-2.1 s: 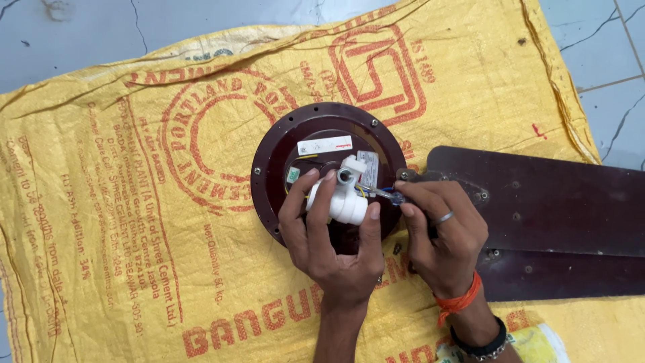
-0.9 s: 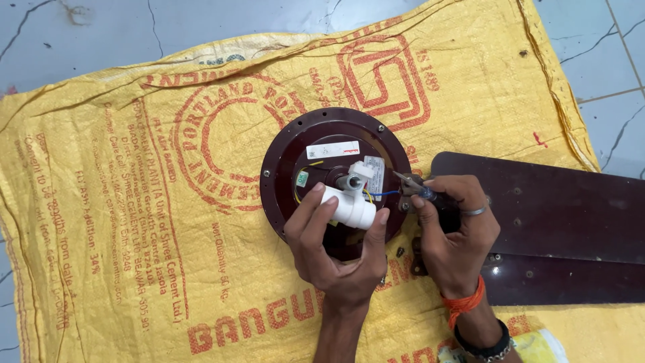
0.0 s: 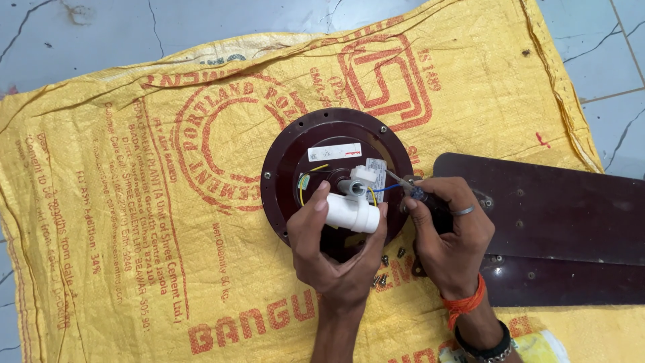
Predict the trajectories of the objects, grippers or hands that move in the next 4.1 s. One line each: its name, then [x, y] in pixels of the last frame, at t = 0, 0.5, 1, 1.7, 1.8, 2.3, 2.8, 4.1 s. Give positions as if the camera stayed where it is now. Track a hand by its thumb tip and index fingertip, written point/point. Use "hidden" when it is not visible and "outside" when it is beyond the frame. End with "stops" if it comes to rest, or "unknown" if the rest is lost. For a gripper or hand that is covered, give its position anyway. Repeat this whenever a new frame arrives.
white capacitor with plastic holder: [352, 211] [393, 230] [371, 251] [369, 263] [375, 270] [403, 308] stops
clear tester screwdriver with red cap: [416, 193] [426, 190] [428, 188] [425, 192] [425, 194] [435, 190] [464, 165] [462, 192]
left hand: [385, 212]/[323, 204] [426, 234]/[378, 205] [360, 264]/[371, 218] [320, 221]/[323, 212] [319, 219]/[324, 210] [371, 215]/[381, 205] [393, 205]/[398, 194] [403, 204]/[407, 194]
right hand: [410, 195]/[421, 188] [424, 193]/[428, 180] [423, 191]/[426, 181] [417, 195]/[422, 184] [417, 196]/[420, 184] [427, 192]/[435, 177] [448, 184]/[468, 170] [439, 196]/[452, 176]

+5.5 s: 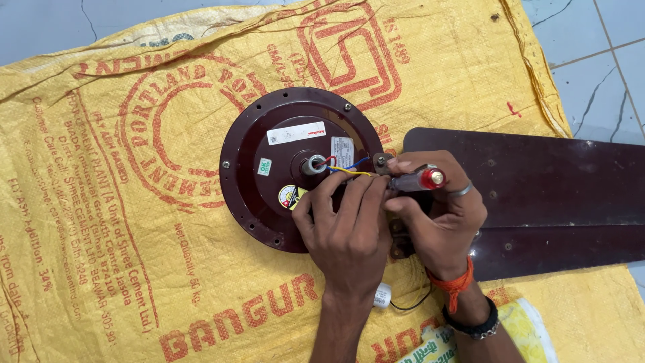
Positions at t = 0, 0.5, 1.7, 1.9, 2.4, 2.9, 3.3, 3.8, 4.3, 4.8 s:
clear tester screwdriver with red cap: [411, 182] [412, 180] [415, 180] [420, 186] [418, 179] [424, 170] [427, 168] [435, 167] [435, 164] [426, 177]
left hand: [383, 187]/[377, 178] [388, 185]/[379, 177] [386, 184]/[381, 177] [388, 186]/[382, 178] [387, 185]/[381, 175] [383, 185]/[380, 172] [379, 186]/[381, 174] [365, 198]/[379, 167] [376, 186]/[381, 172] [388, 185]/[383, 173]
right hand: [388, 191]/[402, 172] [392, 181]/[392, 173] [389, 191]/[393, 176] [381, 192]/[399, 177] [391, 188]/[397, 164] [402, 179]/[398, 157] [395, 186]/[414, 158] [409, 176]/[423, 148] [417, 175]/[447, 132] [409, 180]/[426, 150]

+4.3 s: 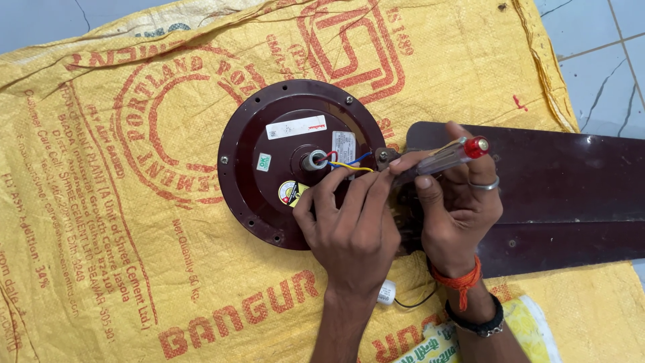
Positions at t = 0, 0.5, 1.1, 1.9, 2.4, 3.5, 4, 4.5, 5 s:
clear tester screwdriver with red cap: [439, 161] [430, 174] [415, 181] stops
right hand: [421, 172]/[453, 127] [412, 177]/[431, 146] [393, 183]/[395, 173] [385, 190]/[401, 168] [387, 184]/[402, 167] [394, 185]/[396, 168] [392, 192]/[400, 168] [390, 193]/[397, 163] [388, 196]/[399, 162]

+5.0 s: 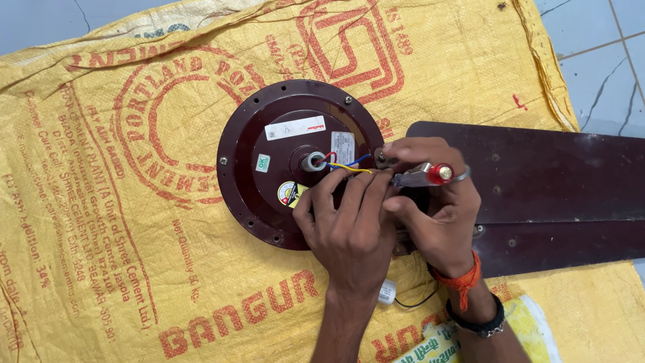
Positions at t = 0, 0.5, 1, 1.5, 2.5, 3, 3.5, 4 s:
clear tester screwdriver with red cap: [416, 177] [413, 176] [428, 173] [423, 175] [414, 171] [420, 164] [425, 164] [432, 161]
left hand: [388, 184]/[382, 173] [382, 183]/[380, 172] [385, 182]/[380, 172] [386, 181]/[380, 175] [359, 189]/[369, 176] [391, 182]/[385, 170] [377, 181]/[376, 170] [358, 185]/[361, 173]
right hand: [388, 194]/[398, 160] [381, 190]/[403, 165] [386, 183]/[404, 165] [386, 193]/[402, 163] [400, 176]/[395, 165] [405, 173]/[406, 153] [400, 174]/[408, 157] [407, 173]/[419, 143]

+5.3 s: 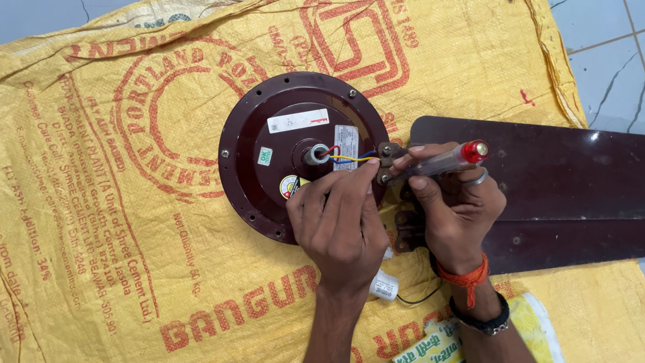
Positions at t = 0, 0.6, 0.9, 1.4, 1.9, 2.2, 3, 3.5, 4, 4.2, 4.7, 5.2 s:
clear tester screwdriver with red cap: [437, 164] [429, 170] [425, 171] [439, 176] [429, 175] [428, 182] [436, 182] [424, 174] [422, 176] [425, 170] [426, 168] [434, 163]
left hand: [368, 176]/[370, 161] [381, 179]/[380, 168] [379, 179]/[382, 173] [369, 185]/[385, 161] [374, 185]/[382, 172] [376, 182]/[385, 169] [389, 180]/[386, 169] [393, 179]/[387, 170] [392, 174]/[387, 165] [392, 179]/[384, 160] [392, 174]/[387, 167] [395, 175]/[388, 157]
right hand: [412, 172]/[418, 151] [413, 177]/[427, 147] [408, 182]/[417, 150] [400, 180]/[423, 156] [405, 179]/[426, 141] [389, 186]/[405, 164] [387, 185]/[407, 161] [407, 176]/[426, 150] [395, 176]/[403, 161] [405, 171]/[400, 163] [414, 170]/[400, 158] [409, 171]/[413, 152]

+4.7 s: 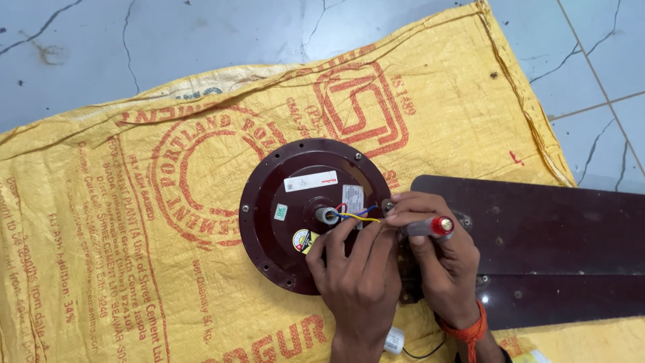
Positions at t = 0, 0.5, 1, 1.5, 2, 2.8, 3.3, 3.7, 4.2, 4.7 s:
clear tester screwdriver with red cap: [420, 228] [429, 222] [448, 210] [443, 215] [433, 221] [433, 220] [435, 221] [435, 221] [427, 223] [426, 221]
left hand: [392, 232]/[387, 225] [394, 232]/[387, 216] [365, 241]/[377, 218] [380, 238]/[387, 219] [382, 239]/[385, 220] [392, 232]/[387, 222] [370, 235]/[386, 211] [371, 234]/[386, 212] [379, 236]/[386, 223] [392, 230]/[392, 217]
right hand: [409, 229]/[397, 219] [407, 229]/[410, 212] [426, 218]/[431, 189] [429, 224]/[434, 191] [422, 228]/[425, 198] [412, 232]/[423, 199] [410, 225]/[426, 207] [413, 222]/[424, 202] [413, 227]/[425, 204] [406, 230]/[424, 204]

